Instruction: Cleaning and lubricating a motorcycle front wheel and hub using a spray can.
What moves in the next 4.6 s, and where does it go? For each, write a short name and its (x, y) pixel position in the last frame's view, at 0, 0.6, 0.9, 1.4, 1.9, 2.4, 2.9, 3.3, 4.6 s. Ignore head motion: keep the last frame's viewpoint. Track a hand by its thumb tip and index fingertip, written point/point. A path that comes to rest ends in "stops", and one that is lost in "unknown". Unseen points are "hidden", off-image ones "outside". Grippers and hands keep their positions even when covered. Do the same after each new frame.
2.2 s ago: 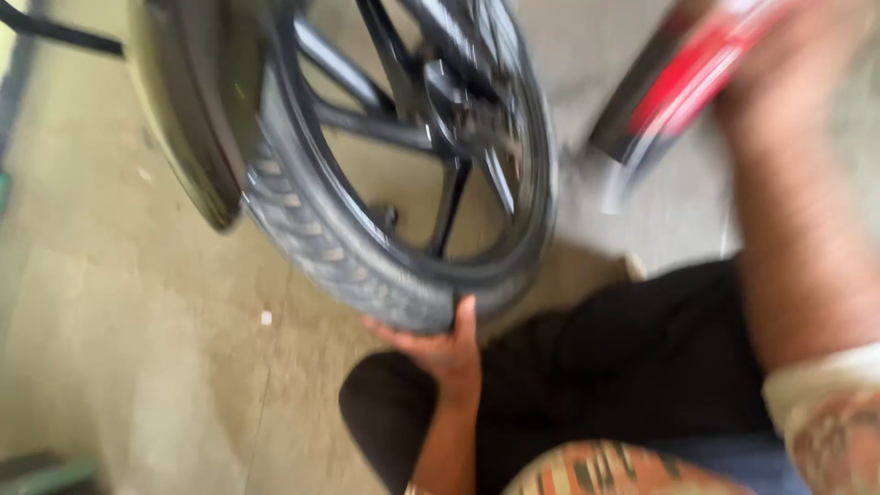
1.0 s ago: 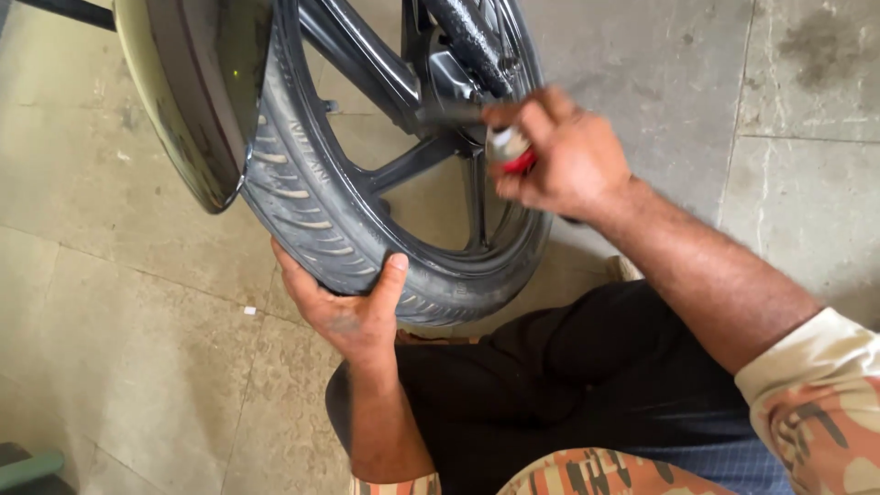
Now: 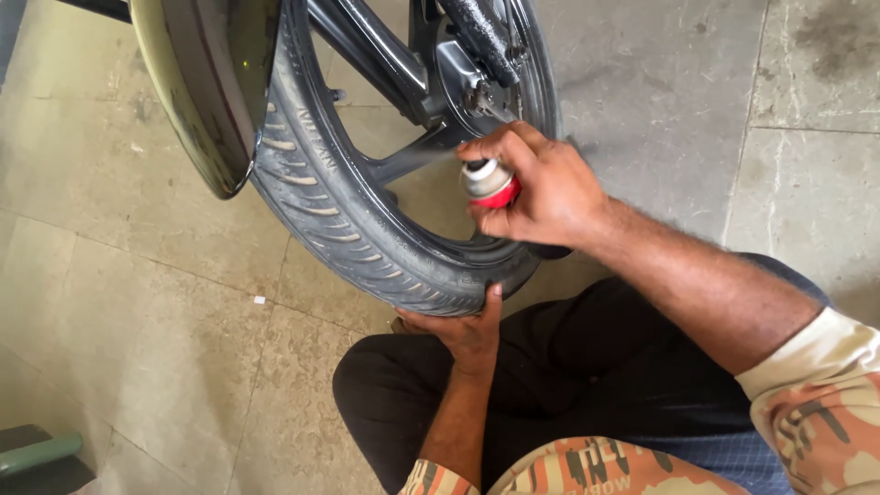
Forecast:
red and black spray can: (498, 193) (638, 114) (583, 163) (545, 167) (566, 164) (514, 249) (571, 153) (578, 171) (545, 162)
black motorcycle wheel with tyre: (424, 127) (395, 107) (413, 123) (413, 121) (397, 120) (419, 130) (410, 114) (413, 122) (410, 112)
left hand: (499, 288)/(396, 310) (328, 205)/(191, 174) (340, 230)/(241, 207) (437, 296)/(328, 303) (435, 279)/(319, 284) (336, 193)/(257, 145) (496, 283)/(405, 285) (396, 248)/(293, 218) (482, 282)/(380, 289)
right hand: (479, 208)/(479, 146) (583, 120)/(585, 42) (542, 179)/(536, 105) (525, 194)/(509, 138) (541, 188)/(531, 128) (506, 268)/(475, 221) (534, 172)/(531, 113) (544, 191)/(535, 131) (527, 180)/(517, 126)

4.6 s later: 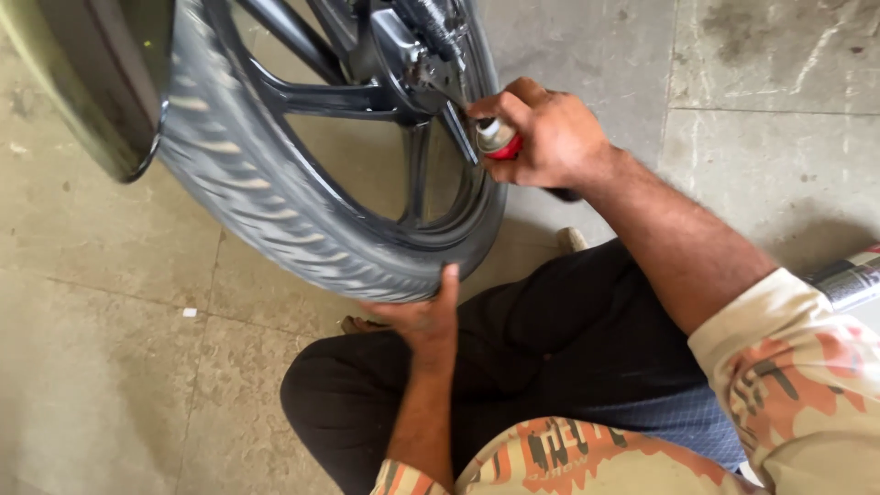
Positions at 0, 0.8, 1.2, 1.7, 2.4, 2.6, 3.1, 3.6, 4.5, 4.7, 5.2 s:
red and black spray can: (509, 146) (504, 171) (509, 164) (485, 240) (587, 142) (600, 145) (602, 134) (598, 140) (544, 117) (548, 133) (553, 115)
black motorcycle wheel with tyre: (369, 96) (373, 97) (358, 107) (367, 117) (365, 106) (365, 108) (363, 105) (364, 103) (348, 121) (352, 117) (355, 109)
left hand: (450, 270)/(344, 283) (319, 217)/(189, 198) (379, 293)/(269, 281) (368, 302)/(284, 279) (454, 277)/(363, 280) (426, 278)/(330, 275) (314, 237)/(194, 228) (391, 266)/(277, 271) (259, 198)/(147, 162) (278, 245)/(156, 221) (480, 296)/(411, 281)
right hand: (491, 165)/(480, 109) (497, 204)/(462, 166) (483, 188)/(467, 128) (466, 259)/(443, 212) (545, 162)/(528, 95) (558, 146)/(549, 88) (563, 136)/(554, 78) (558, 148)/(548, 92) (524, 137)/(519, 87) (523, 134)/(515, 81) (525, 120)/(521, 68)

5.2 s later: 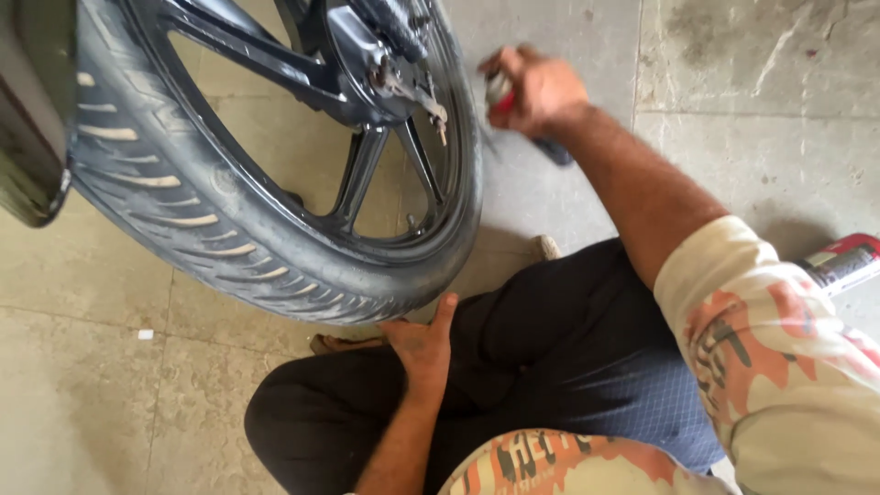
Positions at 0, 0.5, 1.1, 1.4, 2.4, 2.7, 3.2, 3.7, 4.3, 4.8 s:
red and black spray can: (520, 113) (521, 113) (519, 161) (504, 147) (531, 156) (538, 141) (536, 140) (522, 181) (514, 132) (531, 109)
black motorcycle wheel with tyre: (316, 110) (331, 109) (315, 103) (316, 107) (321, 110) (330, 108) (331, 96) (315, 111) (310, 119) (310, 111)
left hand: (453, 299)/(383, 286) (453, 279)/(377, 278) (238, 221)/(123, 167) (242, 239)/(150, 198) (446, 302)/(370, 286) (465, 290)/(403, 277) (434, 276)/(368, 273) (241, 207)/(167, 202) (236, 225)/(168, 209) (235, 225)/(170, 214)
right hand: (492, 118)/(486, 66) (499, 128)/(494, 76) (486, 174)/(465, 131) (485, 165)/(467, 122) (495, 154)/(483, 108) (507, 151)/(497, 106) (506, 145)/(496, 92) (485, 187)/(464, 146) (487, 134)/(480, 83) (502, 108)/(502, 57)

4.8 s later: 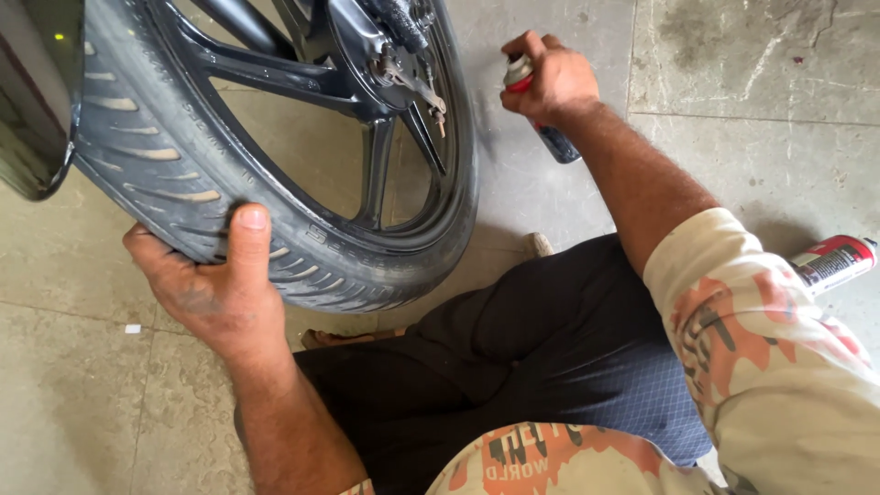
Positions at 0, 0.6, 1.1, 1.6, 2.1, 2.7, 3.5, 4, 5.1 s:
red and black spray can: (538, 110) (541, 120) (533, 151) (537, 148) (534, 163) (527, 128) (533, 156) (532, 175) (533, 149)
black motorcycle wheel with tyre: (322, 102) (330, 95) (335, 93) (333, 98) (337, 90) (335, 94) (337, 94) (338, 92) (340, 102)
left hand: (244, 213)/(178, 202) (249, 213)/(183, 200) (378, 289)/(255, 292) (435, 280)/(341, 292) (255, 212)/(137, 169) (377, 285)/(244, 291) (448, 278)/(366, 278) (282, 219)/(193, 201) (446, 276)/(353, 287)
right hand: (509, 108)/(509, 58) (507, 122)/(505, 77) (500, 155)/(488, 109) (501, 157)/(492, 106) (497, 167)/(482, 121) (498, 127)/(494, 76) (500, 158)/(486, 112) (495, 179)/(475, 136) (500, 159)/(492, 111)

